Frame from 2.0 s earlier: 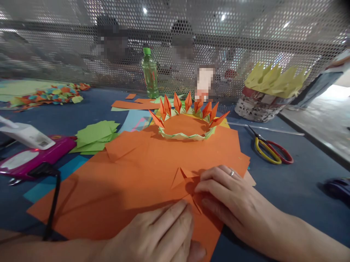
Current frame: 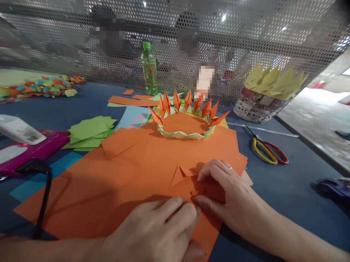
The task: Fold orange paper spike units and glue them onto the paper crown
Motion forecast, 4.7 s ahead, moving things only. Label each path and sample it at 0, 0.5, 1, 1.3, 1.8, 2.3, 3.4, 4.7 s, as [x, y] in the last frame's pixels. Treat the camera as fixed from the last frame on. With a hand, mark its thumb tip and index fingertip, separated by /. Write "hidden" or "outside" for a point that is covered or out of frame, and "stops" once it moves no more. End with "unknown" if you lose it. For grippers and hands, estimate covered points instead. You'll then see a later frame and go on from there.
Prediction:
left hand: [198, 230]/[195, 222] [200, 237]/[200, 219] [191, 226]/[196, 217] [185, 222]/[195, 216] [186, 225]/[197, 216] [196, 228]/[197, 214] [198, 233]/[197, 219] [198, 228]/[196, 217]
right hand: [200, 192]/[202, 187] [204, 185]/[206, 183] [213, 203]/[191, 205] [220, 205]/[195, 200] [210, 192]/[201, 193] [200, 188]/[203, 196] [202, 193]/[205, 191] [200, 192]/[205, 188]

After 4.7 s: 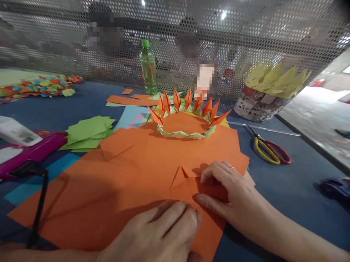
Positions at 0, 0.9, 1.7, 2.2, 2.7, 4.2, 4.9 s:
small folded orange paper piece: [188, 188] [187, 188] [187, 189] [187, 189] [187, 189] [191, 196] [192, 192]
left hand: [200, 233]/[198, 220] [194, 237]/[199, 214] [176, 240]/[191, 224] unknown
right hand: [201, 194]/[206, 190] [193, 195]/[205, 188] [194, 196]/[204, 189] [195, 196]/[204, 189] [195, 195]/[204, 189] [196, 195]/[204, 194] [210, 194]/[205, 198]

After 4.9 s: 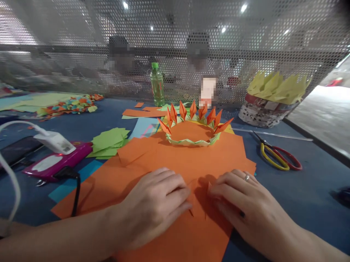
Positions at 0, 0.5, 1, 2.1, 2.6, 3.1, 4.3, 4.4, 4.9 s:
left hand: [193, 200]/[191, 199] [192, 209]/[196, 212] [192, 211]/[200, 204] [194, 205]/[204, 206] [194, 207]/[201, 209] [191, 202]/[199, 208] [196, 215]/[197, 212] [196, 219]/[197, 213] [198, 221]/[199, 217]
right hand: [216, 198]/[212, 201] [221, 188]/[212, 193] [231, 193]/[212, 197] [211, 210]/[203, 209] [216, 206]/[205, 210] [218, 206]/[207, 209] [218, 203]/[210, 213] [218, 203]/[211, 213] [213, 204]/[211, 211]

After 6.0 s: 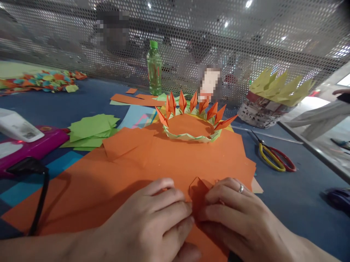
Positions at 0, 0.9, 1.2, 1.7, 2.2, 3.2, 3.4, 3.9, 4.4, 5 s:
left hand: [207, 237]/[198, 226] [201, 233]/[198, 222] [203, 229]/[198, 224] [203, 233]/[203, 223] [200, 230]/[200, 225] [209, 246]/[204, 217] [209, 242]/[201, 218] [201, 237]/[203, 223] [200, 229]/[204, 219] [198, 230]/[205, 221]
right hand: [206, 217]/[201, 221] [211, 205]/[214, 214] [209, 202]/[213, 211] [209, 202]/[216, 209] [208, 203]/[218, 209] [205, 202]/[215, 207] [206, 204]/[215, 202] [210, 199]/[217, 199] [209, 199]/[216, 200] [207, 199]/[217, 200]

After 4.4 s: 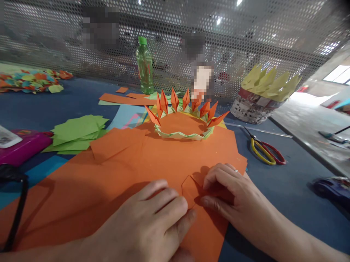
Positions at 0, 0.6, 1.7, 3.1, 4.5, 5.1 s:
left hand: [191, 228]/[196, 217] [190, 229]/[197, 219] [201, 243]/[194, 224] [194, 233]/[195, 223] [192, 231]/[194, 223] [195, 234]/[195, 222]
right hand: [202, 197]/[209, 197] [200, 196]/[210, 197] [206, 194]/[208, 196] [208, 200]/[214, 199] [213, 200]/[210, 199] [215, 194]/[204, 178]

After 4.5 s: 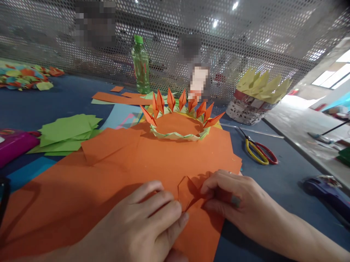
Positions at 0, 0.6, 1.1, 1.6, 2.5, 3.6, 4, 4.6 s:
small folded orange paper piece: [191, 192] [191, 192] [191, 192] [191, 193] [192, 193] [192, 196] [195, 198] [192, 194]
left hand: [188, 234]/[190, 225] [190, 236]/[191, 224] [197, 242]/[188, 228] [198, 244]/[185, 228] [194, 242]/[185, 230] [175, 208]/[187, 217] [182, 216]/[196, 207] [186, 217]/[197, 208]
right hand: [208, 201]/[206, 200] [211, 195]/[200, 179] [214, 193]/[201, 170] [213, 193]/[200, 170] [211, 190]/[202, 165] [213, 190]/[210, 181] [201, 235]/[200, 218] [216, 207]/[199, 208]

